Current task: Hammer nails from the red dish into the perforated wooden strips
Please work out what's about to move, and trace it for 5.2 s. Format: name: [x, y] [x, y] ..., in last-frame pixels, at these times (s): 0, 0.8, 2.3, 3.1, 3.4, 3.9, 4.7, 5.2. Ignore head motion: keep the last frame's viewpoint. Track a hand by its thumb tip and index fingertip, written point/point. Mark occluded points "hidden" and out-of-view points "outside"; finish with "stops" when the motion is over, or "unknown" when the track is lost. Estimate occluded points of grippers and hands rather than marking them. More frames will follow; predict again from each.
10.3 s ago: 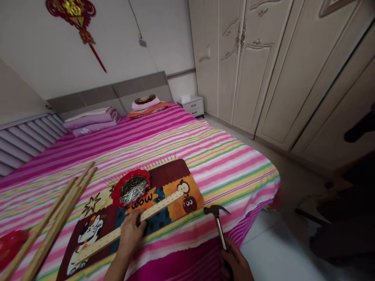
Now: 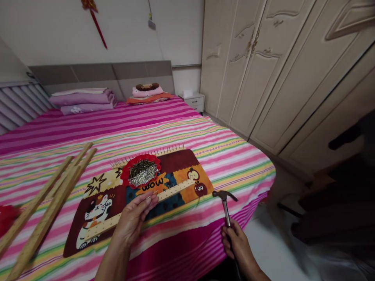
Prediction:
claw hammer: [228, 220] [228, 220] [191, 204] [194, 205] [209, 210] [210, 212] [207, 215] [208, 215]
metal nail: [156, 196] [163, 189] [167, 191] [167, 191] hidden hidden hidden hidden
left hand: [153, 199]/[152, 193] [161, 188]/[163, 189] [165, 190]/[166, 193] [165, 191]/[166, 190] [145, 181]/[146, 180] [142, 177]/[142, 180] [144, 178]/[145, 177] [139, 174]/[141, 176]
right hand: [223, 224]/[225, 222] [223, 224]/[225, 221] [195, 214]/[188, 198] [199, 217]/[192, 199] [214, 223]/[209, 206] [214, 223]/[209, 207] [212, 227]/[207, 211] [213, 226]/[208, 211]

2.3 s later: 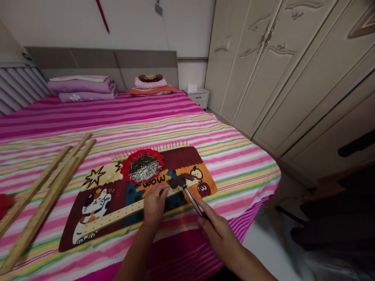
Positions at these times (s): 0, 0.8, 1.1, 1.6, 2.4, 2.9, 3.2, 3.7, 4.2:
claw hammer: [195, 205] [198, 207] [214, 212] [214, 214] [211, 217] stops
metal nail: hidden hidden hidden hidden hidden [140, 171] [138, 171] [143, 177] [158, 191]
left hand: [167, 188]/[167, 191] [166, 189]/[167, 188] [145, 177]/[147, 176] [142, 173]/[142, 176] [145, 173]/[145, 172] [140, 169]/[142, 171] [138, 169]/[136, 172] [139, 172]/[131, 176] [158, 189]/[153, 188]
right hand: [199, 217]/[192, 199] [203, 221]/[197, 200] [218, 228]/[213, 208] [219, 227]/[213, 209] [216, 231]/[210, 212] stops

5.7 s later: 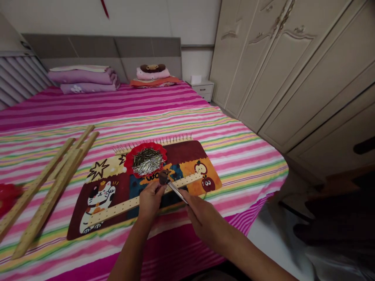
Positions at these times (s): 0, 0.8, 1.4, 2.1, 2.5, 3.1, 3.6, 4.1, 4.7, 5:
claw hammer: [179, 195] [213, 201] [214, 201] [212, 204] [211, 203] [208, 205] [178, 196] [179, 200] [203, 220] [205, 219]
left hand: [164, 186]/[164, 189] [145, 171]/[147, 170] unknown
right hand: [187, 207]/[176, 188] [219, 213]/[211, 194] [220, 214]/[212, 195] [217, 217]/[209, 199] [216, 218]/[208, 199] [215, 220]/[206, 201] [187, 209]/[175, 189] [190, 216]/[178, 195] [212, 235]/[202, 213] [214, 234]/[202, 212]

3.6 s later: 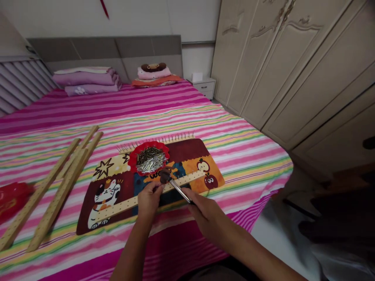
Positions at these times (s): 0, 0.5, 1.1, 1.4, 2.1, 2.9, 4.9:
claw hammer: [181, 193] [182, 196] [206, 216] [208, 215] [205, 218] [206, 219] hidden
left hand: [164, 185]/[163, 188] [163, 186]/[163, 188] [144, 172]/[146, 172] [144, 170]/[145, 171] [150, 187]/[149, 182] [156, 186]/[155, 184] [144, 173]/[146, 172]
right hand: [190, 205]/[178, 186] [193, 212]/[181, 192] [215, 230]/[205, 209] [217, 230]/[205, 208] [213, 232]/[203, 211] [214, 235]/[203, 213] unknown

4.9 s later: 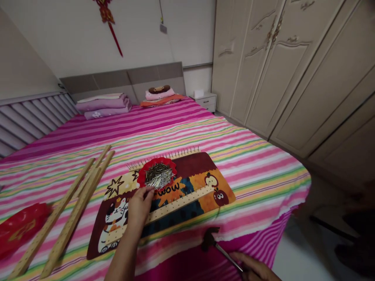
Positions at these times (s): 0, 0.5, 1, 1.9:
metal nail: hidden hidden [156, 180] [159, 208]
left hand: [153, 190]/[155, 189] [166, 179]/[164, 181] [158, 178]/[156, 179] [160, 208]/[158, 207]

